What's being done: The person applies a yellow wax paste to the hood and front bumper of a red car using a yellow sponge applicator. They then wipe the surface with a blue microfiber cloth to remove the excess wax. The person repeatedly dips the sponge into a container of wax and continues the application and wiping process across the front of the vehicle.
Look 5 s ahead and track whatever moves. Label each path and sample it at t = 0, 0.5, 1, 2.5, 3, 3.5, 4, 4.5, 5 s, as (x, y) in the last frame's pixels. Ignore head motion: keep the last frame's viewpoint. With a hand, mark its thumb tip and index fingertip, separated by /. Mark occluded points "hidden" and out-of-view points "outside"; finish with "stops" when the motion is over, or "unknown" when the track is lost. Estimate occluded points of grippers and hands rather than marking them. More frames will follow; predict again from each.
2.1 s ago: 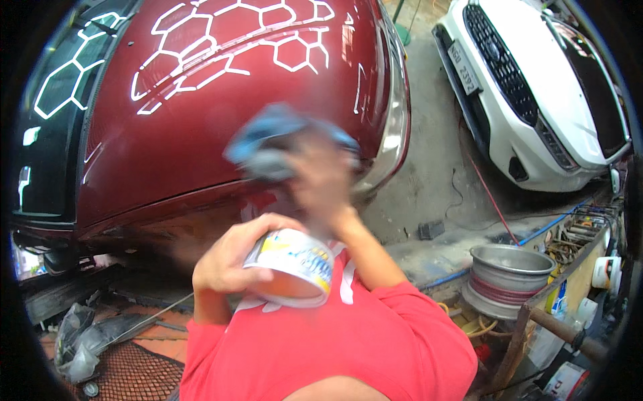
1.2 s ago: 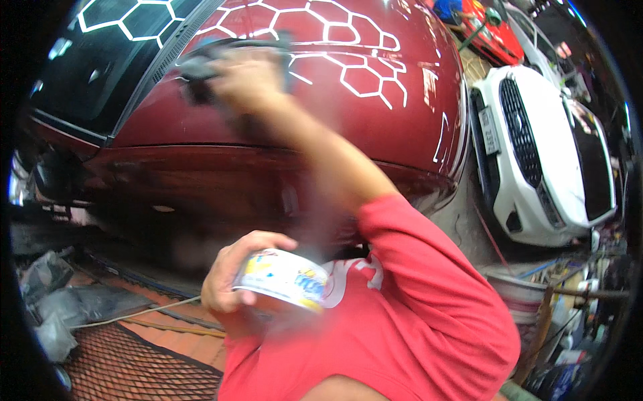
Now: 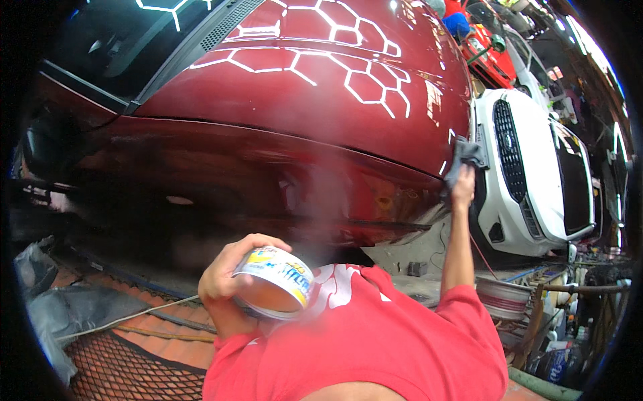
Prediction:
blue and gray microfiber cloth: (466, 158) (212, 97) (196, 58) (204, 71) (435, 81) (397, 59) (359, 11) (310, 92) (409, 166)
round white wax tub: (273, 284) (269, 300) (256, 295) (307, 253) (282, 295) (374, 251) (337, 263) (373, 264) (369, 264)
round yellow sponge applicator: (268, 296) (263, 316) (252, 308) (303, 270) (281, 305) (375, 263) (341, 273) (373, 275) (362, 276)
left hand: (247, 284)/(278, 249) (249, 313)/(274, 262) (231, 299)/(265, 256) (302, 261)/(306, 214) (277, 292)/(276, 257) (384, 247)/(366, 222) (326, 263)/(312, 233) (379, 269)/(358, 232) (366, 261)/(369, 236)
right hand: (461, 167)/(467, 161) (223, 134)/(207, 111) (186, 81)/(192, 66) (213, 84)/(211, 61) (422, 76)/(426, 72) (404, 68)/(407, 57) (361, 23)/(356, 10) (361, 114)/(361, 81) (412, 188)/(430, 170)

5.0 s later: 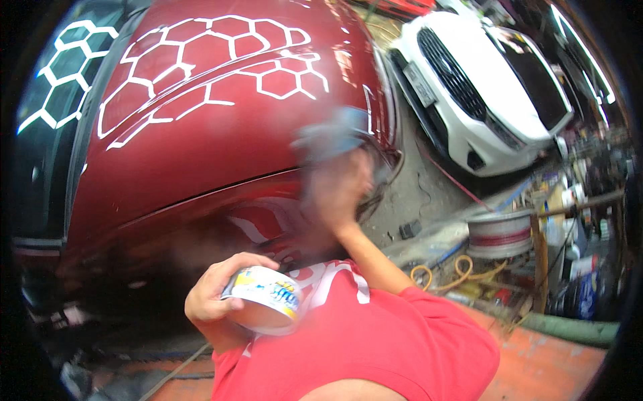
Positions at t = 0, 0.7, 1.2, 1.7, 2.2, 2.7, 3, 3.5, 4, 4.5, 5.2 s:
blue and gray microfiber cloth: (337, 142) (188, 72) (354, 51) (338, 72) (310, 141) (281, 111) (281, 111) (299, 108) (219, 40) (282, 82) (229, 49)
round white wax tub: (262, 301) (355, 224) (399, 206) (421, 169) (442, 82) (366, 45) (361, 21) (360, 20) (316, 17) (322, 28) (277, 14)
round yellow sponge applicator: (258, 315) (361, 237) (405, 216) (427, 176) (447, 85) (369, 48) (363, 23) (361, 21) (316, 17) (323, 28) (277, 14)
left hand: (241, 307)/(265, 265) (357, 232)/(333, 200) (395, 202)/(371, 193) (426, 163)/(387, 164) (441, 71)/(417, 81) (363, 50)/(348, 49) (356, 26)/(340, 32) (335, 21)/(325, 13) outside (281, 3)/outside outside
right hand: (322, 176)/(334, 146) (214, 77)/(211, 57) (359, 48)/(366, 42) (373, 73)/(369, 57) (379, 95)/(367, 76) (365, 32)/(344, 24) (377, 16)/(355, 7) (365, 19)/(361, 22) (322, 14)/(317, 15) (325, 26)/(322, 27) (278, 12)/(273, 11)

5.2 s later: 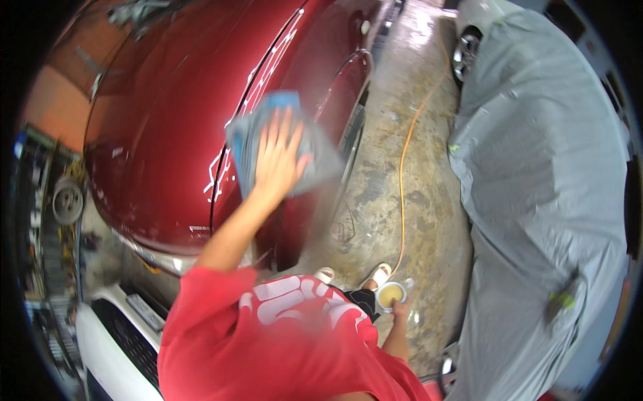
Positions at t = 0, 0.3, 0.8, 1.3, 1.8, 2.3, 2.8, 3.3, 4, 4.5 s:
blue and gray microfiber cloth: (281, 148) (197, 224) (291, 13) (281, 117) (319, 109) (274, 241) (350, 247) (355, 238) (233, 165) (241, 150)
round white wax tub: (392, 296) (400, 273) (390, 192) (419, 196) (449, 195) (437, 194) (369, 218) (381, 210) (395, 213) (385, 211)
round yellow sponge applicator: (391, 296) (400, 273) (390, 192) (419, 197) (449, 195) (437, 194) (369, 219) (381, 211) (394, 214) (385, 211)
left hand: (309, 157)/(299, 125) (207, 207)/(183, 198) outside (335, 71)/(312, 49) (360, 81)/(354, 65) (298, 216)/(280, 219) (339, 250)/(344, 239) (354, 236)/(354, 230) (237, 163)/(196, 171) (267, 141)/(241, 117)
right hand: (395, 300)/(406, 295) (405, 275)/(413, 267) (395, 194)/(400, 183) (420, 195)/(422, 188) (452, 192)/(450, 183) (442, 193)/(441, 185) (375, 214)/(356, 203) (385, 206)/(367, 189) (397, 205)/(386, 192) (391, 203)/(386, 187)

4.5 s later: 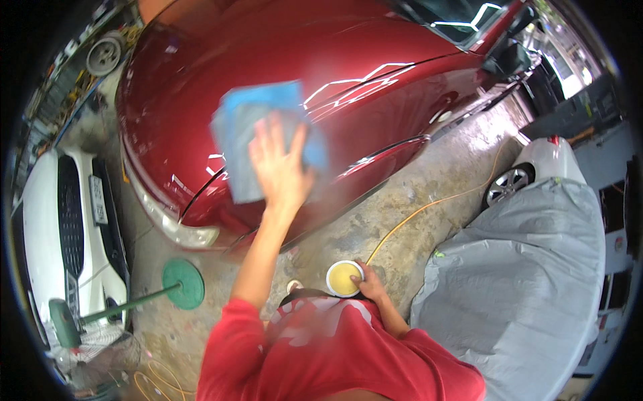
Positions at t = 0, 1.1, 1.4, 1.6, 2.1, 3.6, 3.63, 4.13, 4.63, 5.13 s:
blue and gray microfiber cloth: (266, 138) (260, 106) (340, 88) (429, 66) (207, 255) (292, 294) (293, 295) (300, 298) (268, 317) (194, 331)
round white wax tub: (345, 279) (395, 244) (401, 258) (407, 240) (389, 248) (317, 274) (317, 275) (312, 266) (277, 288) (198, 307)
round yellow sponge applicator: (345, 279) (394, 245) (401, 259) (407, 240) (389, 248) (315, 277) (315, 278) (360, 231) (380, 170) (333, 210)
left hand: (286, 165)/(278, 129) (272, 109)/(253, 91) (352, 91)/(343, 71) (434, 84)/(442, 61) (206, 258)/(194, 259) (308, 274)/(293, 257) (308, 275)/(293, 259) (299, 268)/(288, 255) (262, 291)/(255, 281) (185, 306)/(182, 295)
right hand: (354, 276)/(359, 260) (401, 245)/(406, 236) (407, 257)/(412, 246) (410, 239)/(411, 229) (393, 248)/(393, 238) (321, 287)/(314, 270) (321, 287)/(314, 270) (362, 237)/(367, 226) (377, 173)/(387, 160) (326, 215)/(338, 205)

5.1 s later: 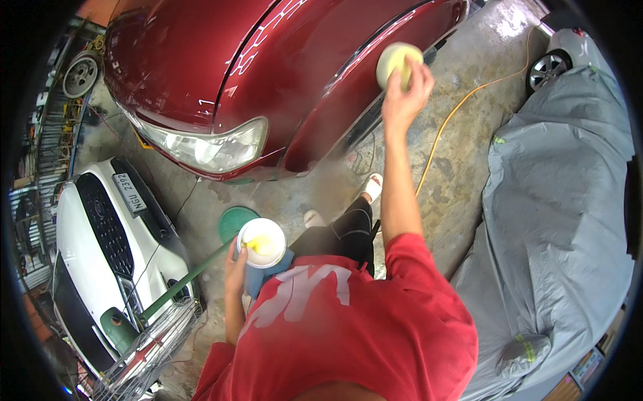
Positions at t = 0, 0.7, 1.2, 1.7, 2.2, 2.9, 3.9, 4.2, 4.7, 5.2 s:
blue and gray microfiber cloth: (263, 275) (241, 282) (235, 277) (202, 256) (189, 255) (178, 238) (209, 268) hidden hidden hidden
round white wax tub: (261, 244) (252, 253) (249, 248) (222, 233) (202, 229) (196, 217) (231, 241) hidden hidden hidden
round yellow sponge applicator: (399, 66) (309, 149) (352, 119) (304, 148) (304, 160) (286, 178) (436, 9) (377, 49) (434, 18) (448, 17)
left hand: (245, 247)/(240, 236) (237, 257)/(230, 245) (235, 248)/(229, 236) (210, 230)/(208, 220) (189, 224)/(193, 225) (184, 210)/(190, 217) (223, 244)/(210, 238) (258, 245)/(245, 238) (312, 223)/(295, 222) (314, 198)/(294, 202)
right hand: (393, 73)/(404, 59) (299, 156)/(304, 144) (345, 128)/(363, 115) (292, 157)/(304, 148) (303, 168)/(315, 159) (288, 178)/(293, 174) (434, 17)/(439, 6) (372, 63)/(371, 44) (438, 30)/(436, 14) (450, 24)/(451, 18)

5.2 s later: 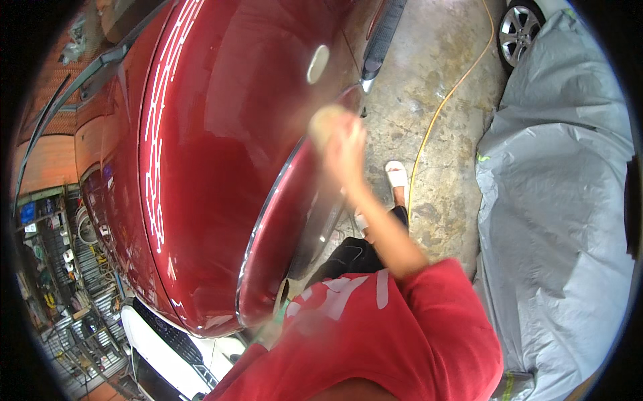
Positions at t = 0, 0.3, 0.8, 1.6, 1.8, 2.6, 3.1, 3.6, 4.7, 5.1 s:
blue and gray microfiber cloth: hidden hidden hidden hidden hidden hidden hidden (312, 343) (392, 355) (409, 328)
round white wax tub: hidden hidden hidden hidden hidden hidden hidden (301, 321) (398, 332) (375, 341)
round yellow sponge applicator: (330, 128) (330, 125) (335, 133) (359, 104) (355, 121) (288, 237) (254, 301) (294, 310) (393, 335) (368, 346)
left hand: (287, 325)/(279, 323) (295, 326)/(286, 326) (325, 325)/(314, 329) (325, 322)/(315, 328) (328, 323)/(319, 328) (307, 350)/(303, 349) (304, 353)/(306, 351) (298, 330)/(278, 324) (376, 341)/(381, 319) (344, 347)/(346, 329)
right hand: (335, 139)/(336, 123) (338, 137)/(332, 117) (342, 144)/(341, 124) (362, 99)/(359, 98) (359, 127)/(359, 117) (295, 243)/(289, 239) (261, 310)/(249, 308) (310, 307)/(292, 306) (406, 336)/(395, 316) (396, 326)/(384, 299)

